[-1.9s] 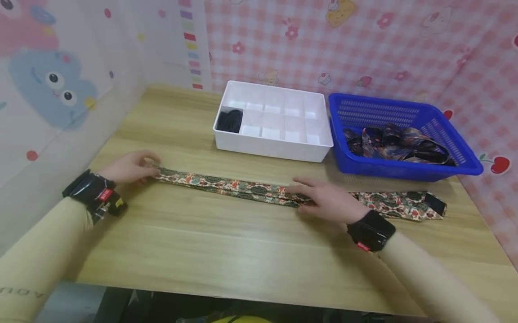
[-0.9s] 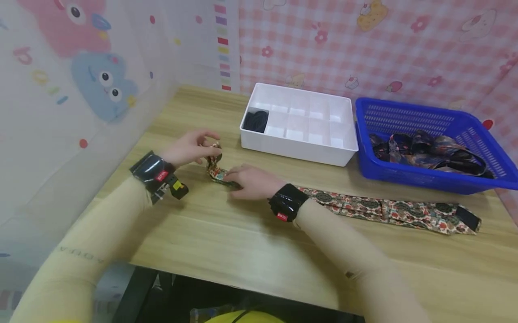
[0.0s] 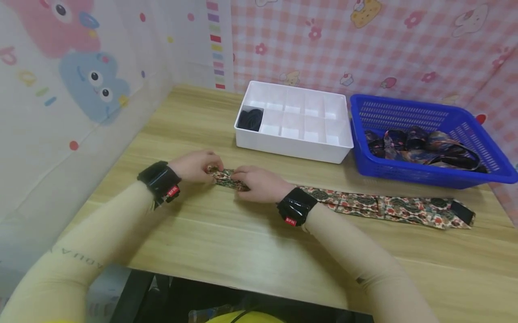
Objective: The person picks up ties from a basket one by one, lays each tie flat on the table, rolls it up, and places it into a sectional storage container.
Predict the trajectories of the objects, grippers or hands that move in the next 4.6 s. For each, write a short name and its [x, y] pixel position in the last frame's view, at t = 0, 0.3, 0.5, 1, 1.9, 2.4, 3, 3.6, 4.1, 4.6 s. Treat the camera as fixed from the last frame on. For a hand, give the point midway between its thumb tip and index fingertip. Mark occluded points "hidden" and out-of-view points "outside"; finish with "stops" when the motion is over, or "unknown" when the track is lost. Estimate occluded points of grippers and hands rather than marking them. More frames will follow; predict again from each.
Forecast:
green, cream and red patterned tie: [333, 199] [334, 199] [334, 200] [338, 201] [356, 203] [354, 203] [349, 202] [352, 201] [349, 200] [345, 200]
left hand: [218, 175] [214, 175] [214, 173] [221, 165] [245, 182] [240, 184] [247, 166] [271, 184] [257, 188] [249, 180]
right hand: [233, 184] [233, 186] [233, 187] [234, 179] [263, 181] [263, 184] [252, 172] [278, 188] [275, 187] [263, 183]

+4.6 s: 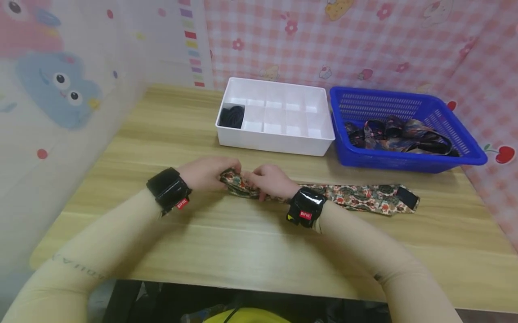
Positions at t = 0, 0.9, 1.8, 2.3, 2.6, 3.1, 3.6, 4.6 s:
green, cream and red patterned tie: [329, 193] [339, 189] [314, 186] [320, 184] [326, 184] [285, 188] [283, 190] [282, 184]
left hand: [232, 179] [261, 189] [238, 187] [238, 180] [264, 171] [270, 185] [267, 188] [280, 166]
right hand: [247, 181] [278, 186] [260, 184] [251, 182] [267, 181] [289, 187] [285, 186] [290, 176]

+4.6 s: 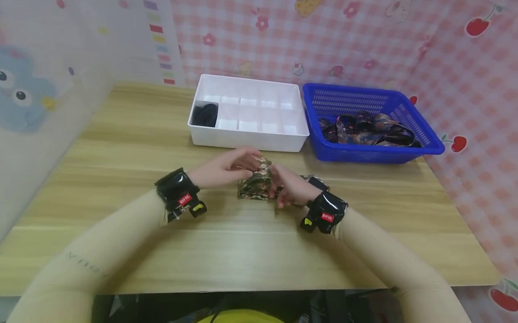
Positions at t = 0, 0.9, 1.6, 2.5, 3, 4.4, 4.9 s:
green, cream and red patterned tie: [259, 182] [282, 187] [272, 185] [264, 178] [293, 182] hidden [242, 115]
left hand: [256, 165] [276, 177] [272, 174] [252, 156] [292, 174] unknown
right hand: [267, 174] [290, 189] [275, 184] [269, 170] [299, 178] [284, 136] [294, 133]

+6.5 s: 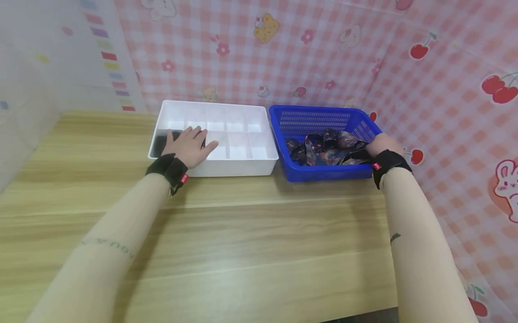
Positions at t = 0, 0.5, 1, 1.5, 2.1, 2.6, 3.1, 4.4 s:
blue and orange floral tie: hidden [290, 128] [274, 162] [224, 186] [226, 219] [248, 217] [242, 237] [231, 229]

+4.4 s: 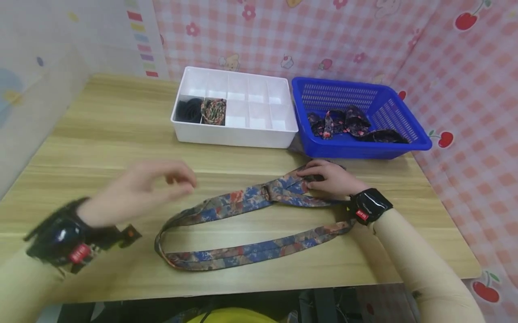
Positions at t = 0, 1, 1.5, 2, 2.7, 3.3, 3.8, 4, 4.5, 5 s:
blue and orange floral tie: [247, 200] [223, 190] [210, 177] [225, 180] [219, 180] [240, 179] [240, 179] [241, 179] [250, 178] [250, 178]
left hand: [198, 191] [105, 206] [87, 167] [106, 177] [91, 178] [122, 172] [128, 179] [114, 185] [123, 179] [118, 178]
right hand: [300, 178] [330, 174] [341, 171] [366, 176] [358, 175] [377, 177] [367, 179] [365, 185] [372, 183] [368, 179]

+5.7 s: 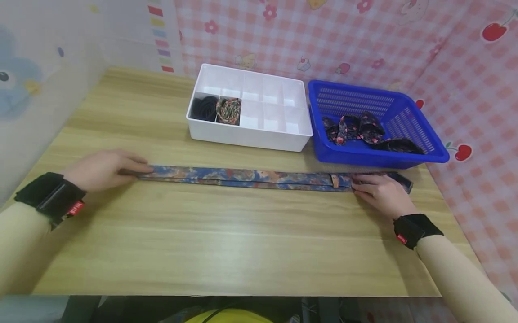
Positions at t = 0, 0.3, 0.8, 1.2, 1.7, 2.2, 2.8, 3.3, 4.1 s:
blue and orange floral tie: [267, 179] [267, 179] [266, 179] [265, 179] [281, 180] [281, 180] [281, 181] [283, 181] [290, 180]
left hand: [149, 176] [142, 172] [138, 168] [139, 164] [145, 153] [152, 138] [142, 148] [159, 144] [170, 166]
right hand: [349, 189] [337, 182] [284, 186] [271, 187] [184, 181] [178, 185] [169, 190] [164, 186] [184, 181]

